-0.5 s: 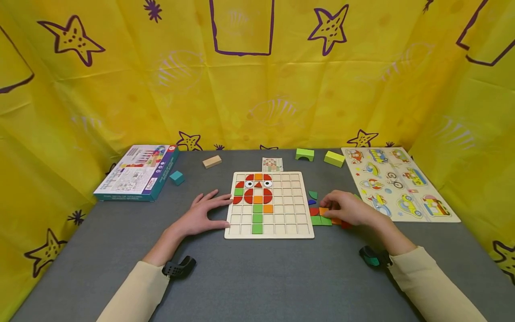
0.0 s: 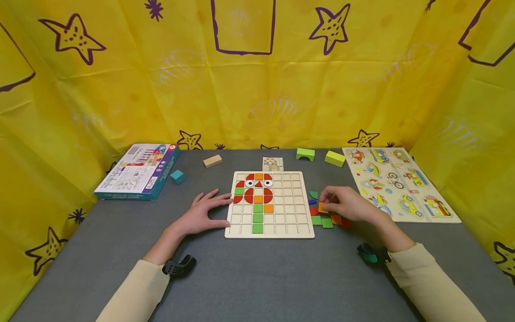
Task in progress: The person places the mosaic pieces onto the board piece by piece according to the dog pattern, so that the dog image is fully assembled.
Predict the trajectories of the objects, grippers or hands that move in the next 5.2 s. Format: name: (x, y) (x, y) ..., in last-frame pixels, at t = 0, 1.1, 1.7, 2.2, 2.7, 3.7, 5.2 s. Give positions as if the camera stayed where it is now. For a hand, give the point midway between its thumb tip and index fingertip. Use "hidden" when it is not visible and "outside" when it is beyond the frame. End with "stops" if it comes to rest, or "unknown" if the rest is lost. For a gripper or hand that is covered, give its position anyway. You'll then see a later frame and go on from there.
orange square tile: (323, 207) (268, 216) stops
orange square tile: (336, 220) (336, 220) hidden hidden (337, 219) (281, 207) (279, 207)
right hand: (319, 208) (263, 217) (290, 211) (324, 214) (332, 219) (276, 204) (342, 200)

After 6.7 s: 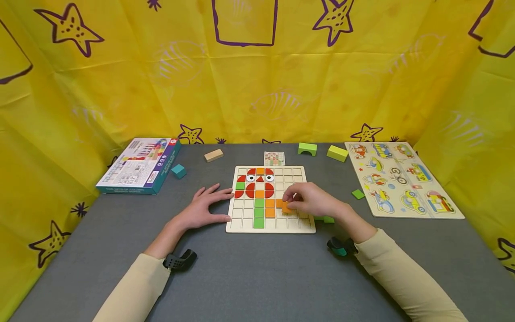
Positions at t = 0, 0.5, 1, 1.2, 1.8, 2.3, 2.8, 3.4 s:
green square tile: (319, 217) (319, 217) (319, 217) (319, 217) (319, 217) (318, 215) (315, 206) (318, 213)
right hand: (284, 206) (276, 213) (287, 202) (296, 199) (315, 213) (315, 218) (313, 206) (317, 204)

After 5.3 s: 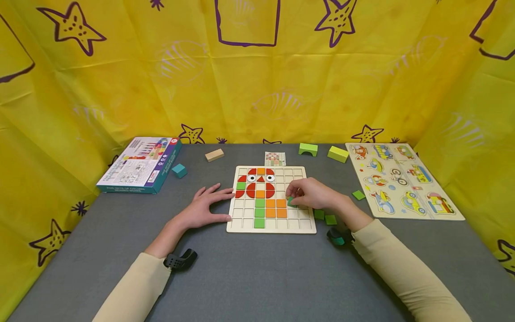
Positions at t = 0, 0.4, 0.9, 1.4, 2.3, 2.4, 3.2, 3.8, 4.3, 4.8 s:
green square tile: (319, 214) (319, 214) (319, 214) (319, 214) (318, 216) (319, 216) (293, 212) stops
right hand: (287, 202) (286, 203) (302, 205) (315, 216) (316, 219) (317, 218) (290, 214) (308, 210) (325, 222) (321, 221)

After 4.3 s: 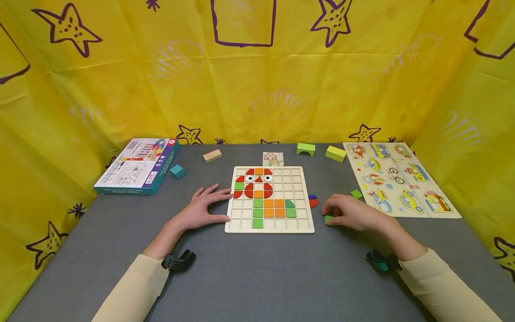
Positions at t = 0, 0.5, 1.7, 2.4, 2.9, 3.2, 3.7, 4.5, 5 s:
green square tile: (328, 219) (324, 221) (295, 222) stops
red quarter-circle tile: (347, 220) (347, 220) (347, 220) (347, 220) (347, 220) (347, 220) (347, 220) (346, 218) (335, 205)
right hand: (323, 221) (318, 220) (291, 220) (288, 224) (286, 226) (289, 220) (316, 196) (342, 221) (331, 210)

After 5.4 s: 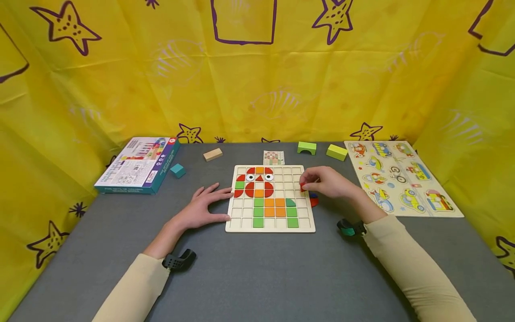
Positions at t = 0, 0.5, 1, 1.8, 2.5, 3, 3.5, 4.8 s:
red quarter-circle tile: (304, 187) (283, 178) (278, 178) stops
green square tile: (357, 193) (357, 193) (357, 193) (356, 192) (355, 192) (349, 194) (300, 187) (278, 185)
right hand: (300, 188) (279, 177) (273, 177) (313, 182) (350, 195) (340, 193) (295, 186) (297, 189)

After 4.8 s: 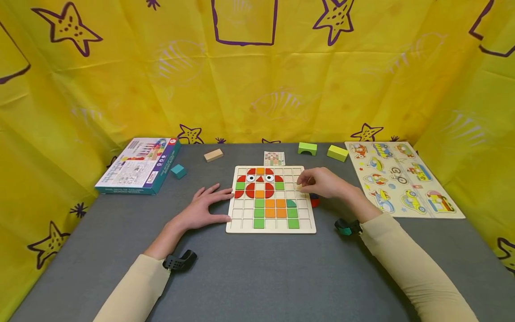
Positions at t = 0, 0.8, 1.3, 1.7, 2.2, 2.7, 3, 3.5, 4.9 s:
red quarter-circle tile: (315, 203) (315, 203) (304, 195) (284, 194) stops
right hand: (297, 190) (313, 206) (302, 196) (280, 193) (276, 195) (282, 194) (295, 190) (310, 194) (306, 205)

